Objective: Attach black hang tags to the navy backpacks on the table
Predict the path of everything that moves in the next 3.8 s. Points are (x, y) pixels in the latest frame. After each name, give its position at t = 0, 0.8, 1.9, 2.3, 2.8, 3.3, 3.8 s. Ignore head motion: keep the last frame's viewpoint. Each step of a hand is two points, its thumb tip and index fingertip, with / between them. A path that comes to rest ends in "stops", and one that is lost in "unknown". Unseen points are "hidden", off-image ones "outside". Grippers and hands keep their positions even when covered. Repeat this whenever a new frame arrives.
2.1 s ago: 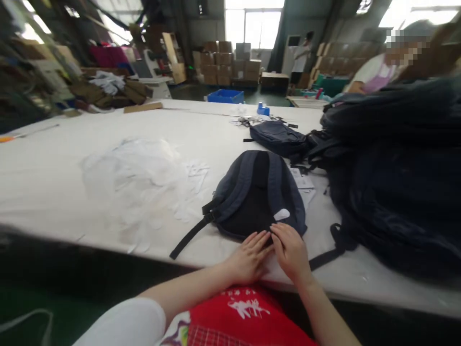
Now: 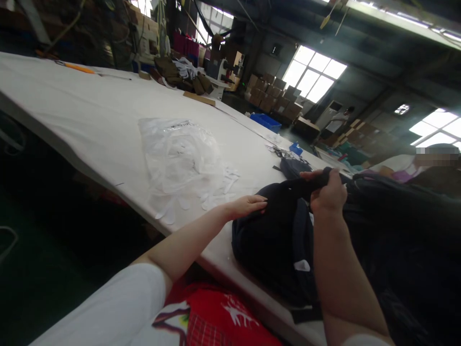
navy backpack: (277, 235) (278, 241) (276, 236) (278, 239) (286, 245) stops
left hand: (269, 204)/(263, 214) (259, 214)/(251, 222) (259, 227)/(255, 228) (256, 229)/(255, 234) (281, 214)/(271, 239) (261, 238)/(268, 243) (259, 236)/(263, 245)
right hand: (338, 167)/(319, 172) (321, 182)/(312, 186) (318, 192)/(308, 193) (313, 201)/(306, 195) (306, 212)/(292, 212) (289, 242)/(274, 246) (259, 254)/(255, 261)

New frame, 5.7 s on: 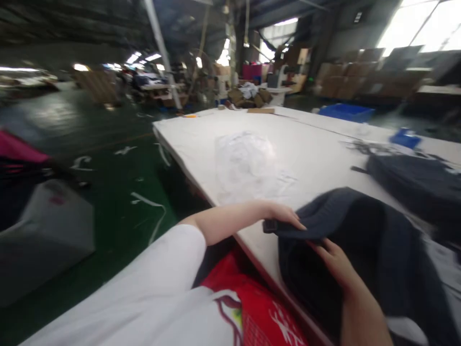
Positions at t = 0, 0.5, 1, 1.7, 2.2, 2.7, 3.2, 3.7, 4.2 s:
navy backpack: (357, 259) (363, 265) (365, 265) (381, 273) (401, 283) (401, 284) (399, 283) (374, 269) (374, 272)
left hand: (311, 236)/(306, 238) (310, 232)/(304, 235) (313, 222)/(304, 226) (324, 191)/(323, 195) (384, 168)/(390, 159) (391, 177)/(385, 179) (396, 190)/(388, 195) (329, 216)/(324, 224) (320, 222)/(312, 229)
right hand: (310, 245)/(306, 240) (316, 245)/(309, 241) (318, 237)/(305, 228) (320, 228)/(311, 225) (300, 234)/(298, 219) (314, 224)/(300, 232) (322, 217)/(314, 218) (320, 218)/(320, 218) (320, 221)/(318, 217)

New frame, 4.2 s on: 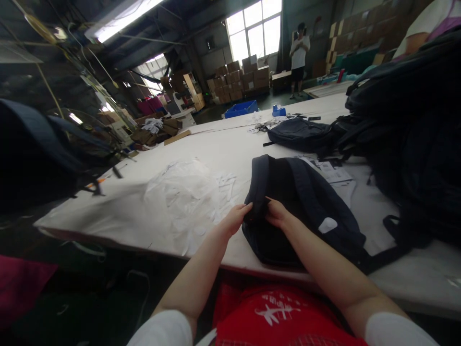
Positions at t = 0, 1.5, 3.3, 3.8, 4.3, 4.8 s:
navy backpack: (299, 210) (288, 209) (288, 206) (282, 209) (275, 210) (275, 211)
white paper strip: hidden hidden (228, 202) (322, 191) (339, 223) (356, 216)
left hand: (254, 203)/(256, 211) (259, 215)/(261, 213) (266, 222)/(263, 217) (265, 220)/(266, 219) (264, 218)/(266, 217) (261, 218)/(264, 216)
right hand: (257, 200)/(255, 199) (264, 207)/(262, 204) (219, 213)/(221, 212) (319, 193)/(318, 196) (328, 232)/(334, 217) (346, 222)/(346, 218)

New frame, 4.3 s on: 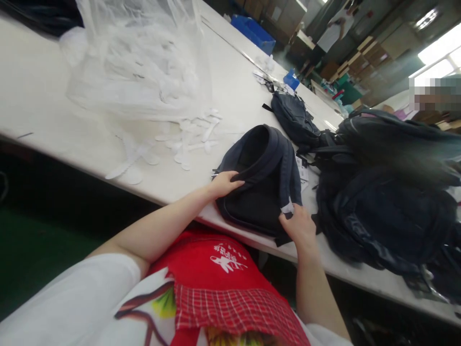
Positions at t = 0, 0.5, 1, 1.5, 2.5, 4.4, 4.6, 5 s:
navy backpack: (258, 181) (259, 182) (258, 181) (261, 183) (268, 187) (263, 159) (265, 163) (269, 188)
white paper strip: (295, 210) (312, 212) (329, 205) (268, 174) (238, 177) (244, 183) (247, 187) (249, 184)
right hand: (284, 214)/(292, 205) (303, 213)/(301, 209) (322, 200)/(314, 200) (272, 178)/(268, 178) (250, 193)/(243, 193) (242, 177)/(242, 184) unknown

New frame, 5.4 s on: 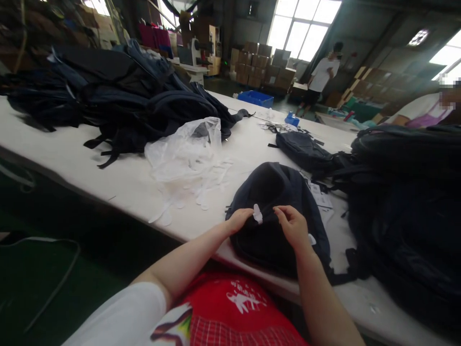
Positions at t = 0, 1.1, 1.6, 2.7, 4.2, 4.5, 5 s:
white paper strip: (258, 214) (252, 214) (253, 213) hidden (225, 213) stops
left hand: (256, 213)/(258, 218) (261, 211)/(256, 211) (259, 207)/(253, 209) (243, 212)/(240, 198) (228, 224)/(225, 218) (225, 220)/(222, 212) (234, 215)/(235, 196)
right hand: (276, 209)/(274, 210) (260, 214)/(259, 220) (259, 213)/(258, 214) (299, 244)/(297, 243) (333, 260)/(336, 255) (319, 247)/(319, 238) (338, 243)/(329, 239)

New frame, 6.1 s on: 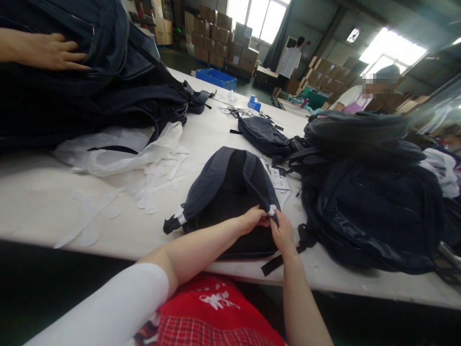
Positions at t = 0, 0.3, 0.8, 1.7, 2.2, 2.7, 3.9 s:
navy backpack: (232, 199) (232, 200) (231, 200) (230, 199) (232, 200) (237, 209) (233, 207)
left hand: (270, 215)/(271, 213) (269, 212)/(273, 211) (262, 210)/(268, 209) (272, 212)/(270, 210) (256, 197)/(260, 200) (210, 217)/(212, 202) (189, 214)/(183, 208)
right hand: (272, 219)/(272, 208) (278, 209)/(274, 207) (277, 207)/(274, 206) (279, 206)/(275, 211) (282, 217)/(285, 213) (280, 217)/(282, 215) (280, 235)/(289, 229)

